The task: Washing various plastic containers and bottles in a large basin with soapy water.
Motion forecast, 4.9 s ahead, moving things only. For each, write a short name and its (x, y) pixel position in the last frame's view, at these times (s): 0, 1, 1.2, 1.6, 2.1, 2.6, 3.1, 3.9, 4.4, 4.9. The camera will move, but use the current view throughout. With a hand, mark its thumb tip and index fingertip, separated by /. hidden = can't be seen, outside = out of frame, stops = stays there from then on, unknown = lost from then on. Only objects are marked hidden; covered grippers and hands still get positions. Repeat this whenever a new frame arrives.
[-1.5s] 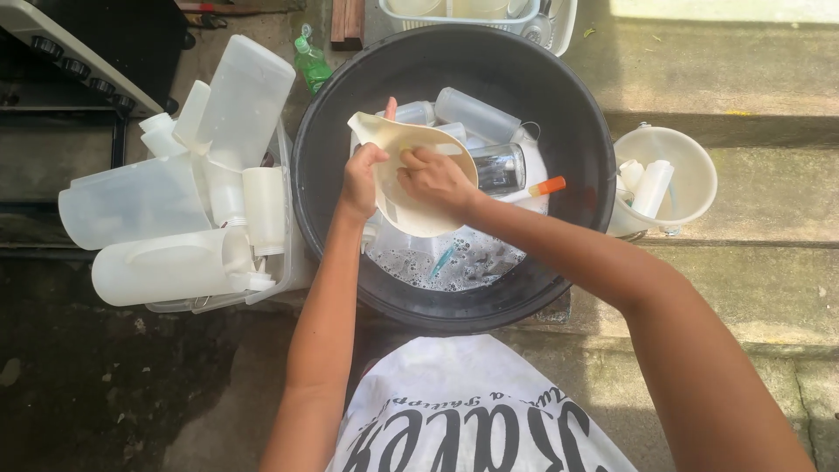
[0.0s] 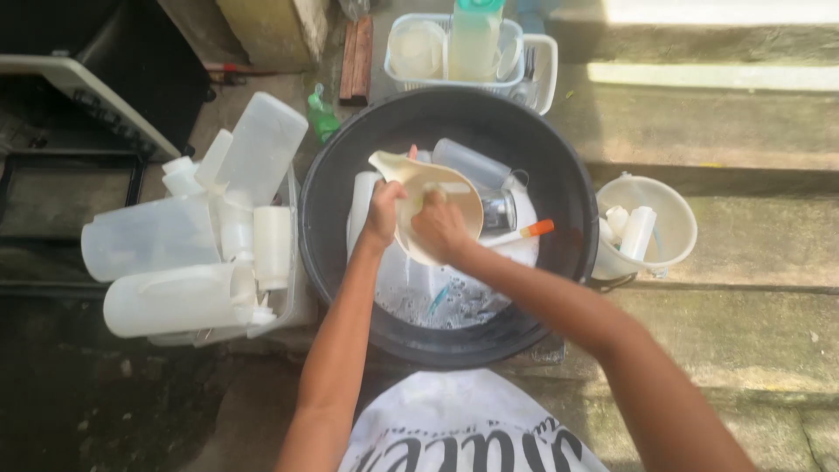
cream plastic pitcher with spout: (430, 207) (397, 254) (393, 256) (398, 248) (397, 233) (403, 222) (511, 218) (632, 200) stops
yellow and green sponge: (422, 199) (422, 274) (412, 252) (412, 256) (405, 265) (403, 255) (560, 219) (673, 154) (523, 223) (479, 234)
clear plastic measuring cup: hidden hidden hidden hidden hidden hidden hidden (400, 261) (415, 266) (456, 269)
left hand: (401, 192)/(411, 174) (395, 197)/(410, 205) (411, 198)/(417, 208) (405, 196)/(409, 203) (387, 185)/(402, 194) (340, 184)/(381, 181) (428, 257)/(417, 248) (454, 267)/(434, 242) (450, 271)/(423, 246) (417, 261)/(431, 275)
right hand: (420, 231)/(420, 219) (435, 272)/(428, 272) (428, 262)/(415, 251) (436, 263)/(418, 246) (421, 286)/(413, 263) (403, 270)/(415, 256) (543, 209)/(553, 214) (669, 153)/(681, 151) (521, 216)/(525, 218) (478, 243)/(482, 228)

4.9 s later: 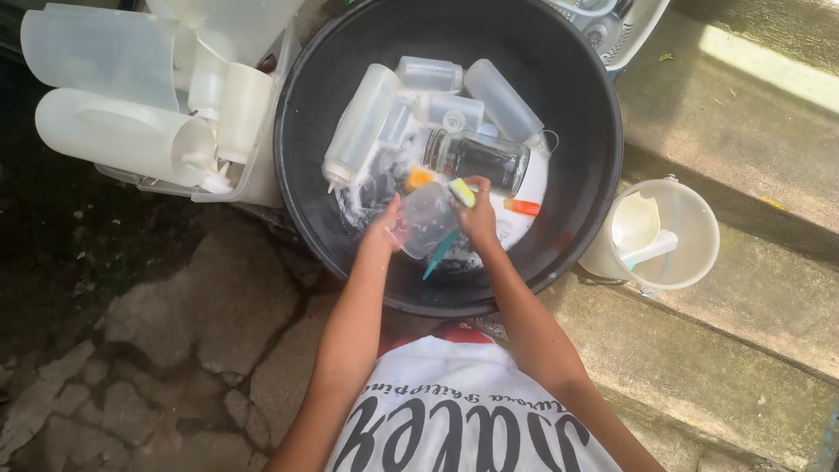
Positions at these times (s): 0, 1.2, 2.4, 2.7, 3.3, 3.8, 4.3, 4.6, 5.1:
yellow and green sponge: (463, 193) (448, 158) hidden hidden (439, 185) (456, 153) (472, 121) (483, 102) (514, 158)
clear plastic measuring cup: (426, 219) (402, 186) (450, 193) (448, 199) (426, 145) (438, 155) (452, 172) (456, 165) (449, 134)
left hand: (395, 194)/(406, 213) (360, 148)/(364, 173) (401, 134)/(403, 157) (428, 113)/(425, 149) (364, 95)/(386, 137) (372, 126)/(394, 127) (432, 183)/(450, 161) (430, 187)/(446, 163) (434, 179)/(450, 152)
right hand: (457, 201)/(470, 187) (431, 155)/(443, 144) (464, 124)/(468, 125) (433, 131)/(454, 124) (431, 175)/(437, 141) (472, 117)/(451, 119) (416, 109)/(434, 111) (437, 128)/(435, 102) (491, 158)/(517, 123)

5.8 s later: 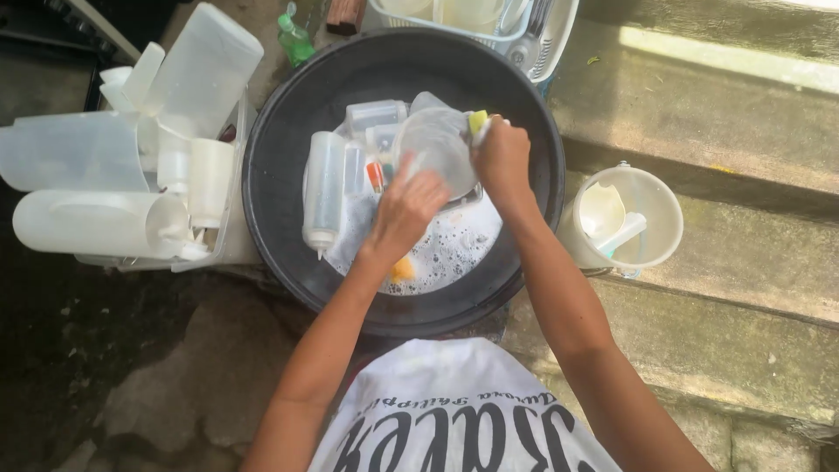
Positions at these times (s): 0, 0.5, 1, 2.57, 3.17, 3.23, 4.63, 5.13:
yellow and green sponge: (478, 125) (481, 111) (469, 157) (442, 166) (434, 156) (435, 149) (415, 169) (418, 167)
clear plastic measuring cup: (435, 153) (438, 146) (439, 152) (454, 137) (447, 158) (448, 154) (433, 171) (427, 163)
left hand: (434, 199)/(445, 190) (401, 176)/(418, 209) (406, 176)/(438, 204) (401, 178)/(414, 180) (402, 159)/(434, 151) (397, 164)/(433, 153) (377, 157)/(411, 150) (372, 149)/(407, 136)
right hand: (466, 141)/(486, 137) (454, 127)/(482, 131) (472, 162)/(456, 143) (430, 174)/(420, 163) (422, 177)/(422, 161) (421, 175)/(421, 152) (414, 191)/(417, 189) (400, 182)/(391, 159)

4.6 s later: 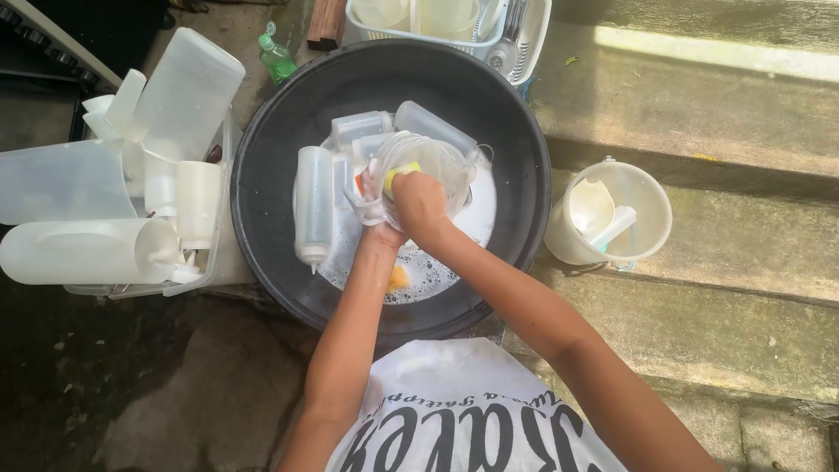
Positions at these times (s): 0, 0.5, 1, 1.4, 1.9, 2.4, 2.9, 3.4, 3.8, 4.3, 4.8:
yellow and green sponge: (401, 177) (404, 174) (394, 183) (408, 188) (451, 186) (605, 183) (656, 163) (520, 220) (384, 207) (355, 184) (357, 132)
clear plastic measuring cup: (419, 177) (413, 170) (419, 167) (408, 163) (421, 171) (571, 170) (625, 203) (625, 218) stops
tall translucent squeeze bottle: (315, 205) (315, 205) (315, 205) (315, 205) (315, 205) (315, 205) (315, 205) (321, 195) (334, 163) (288, 154) (303, 168)
left hand: (363, 167)/(396, 158) (357, 160)/(391, 145) (363, 165)/(395, 152) (385, 171)/(377, 161) (393, 191)/(369, 173) (409, 246)/(395, 224) (378, 247)/(362, 239) (351, 235)/(315, 212) (365, 214)/(371, 207) (363, 226)/(351, 191) (366, 232)/(333, 186)
right hand: (403, 198)/(405, 196) (387, 190)/(377, 168) (397, 199)/(398, 181) (418, 174)/(419, 160) (456, 160)/(442, 167) (581, 166)/(589, 178) (626, 164)/(653, 165) (515, 214)/(530, 196) (364, 209)/(381, 197) (341, 171)/(362, 153) (334, 144)/(336, 126)

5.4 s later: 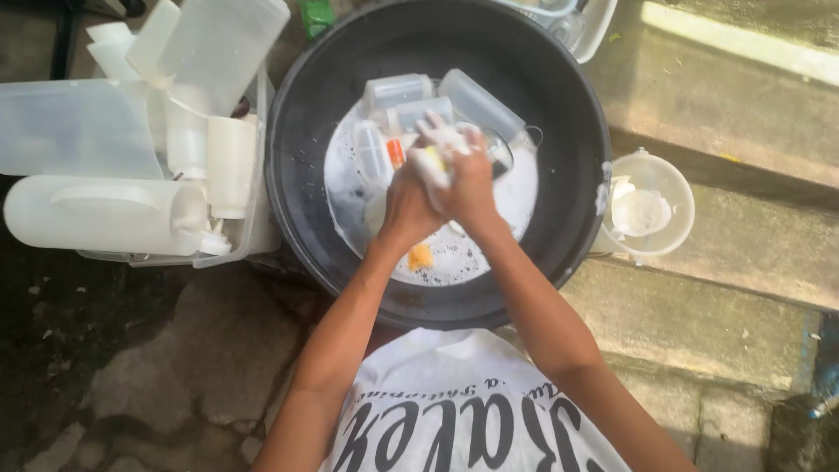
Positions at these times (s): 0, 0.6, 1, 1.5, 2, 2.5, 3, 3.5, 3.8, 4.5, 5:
yellow and green sponge: (434, 160) (462, 173) (475, 191) (489, 210) (497, 236) (477, 247) (482, 249) (481, 224) (477, 188) (486, 178) (494, 169)
tall translucent squeeze bottle: (400, 197) (433, 199) (420, 215) (479, 205) (445, 183) (439, 157) (447, 153) (442, 120) (403, 161) (381, 174) (407, 177)
left hand: (454, 207)/(427, 149) (469, 215)/(427, 137) (470, 225)/(466, 167) (476, 178)/(431, 101) (388, 133)/(374, 104) (431, 172)/(425, 140) (453, 180)/(439, 149) (422, 181)/(403, 148) (434, 153)/(407, 147) (399, 137)/(388, 151) (418, 154)/(412, 143)
right hand: (423, 174)/(424, 141) (452, 171)/(446, 146) (443, 199)/(441, 170) (494, 183)/(469, 181) (515, 212)/(454, 203) (493, 186)/(450, 213) (472, 234)/(440, 230) (458, 214)/(454, 196) (446, 225)/(468, 193) (465, 198)/(481, 176) (505, 170)/(509, 156)

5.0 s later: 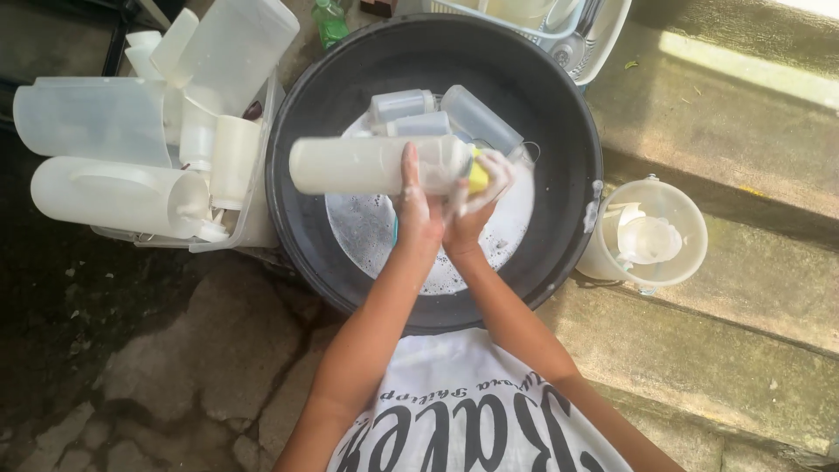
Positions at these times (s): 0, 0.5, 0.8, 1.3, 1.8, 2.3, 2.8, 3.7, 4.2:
yellow and green sponge: (477, 172) (540, 131) (530, 144) (515, 164) (504, 152) (504, 149) hidden hidden hidden
tall translucent squeeze bottle: (380, 165) (450, 230) (456, 241) (449, 247) (455, 251) (450, 250) (442, 234) (422, 229) (424, 232)
left hand: (404, 152)/(404, 145) (375, 180)/(445, 173) (488, 245)/(468, 181) (484, 246)/(461, 176) (475, 259)/(466, 182) (472, 250)/(457, 190) (469, 234)/(436, 175) (469, 224)/(432, 176) (473, 215)/(435, 183)
right hand: (485, 171)/(494, 162) (565, 131)/(542, 117) (499, 135)/(491, 135) (496, 153)/(508, 148) (495, 142)/(502, 143) (486, 134)/(491, 140) (465, 134)/(473, 137) (441, 140)/(455, 142) (445, 132)/(459, 141)

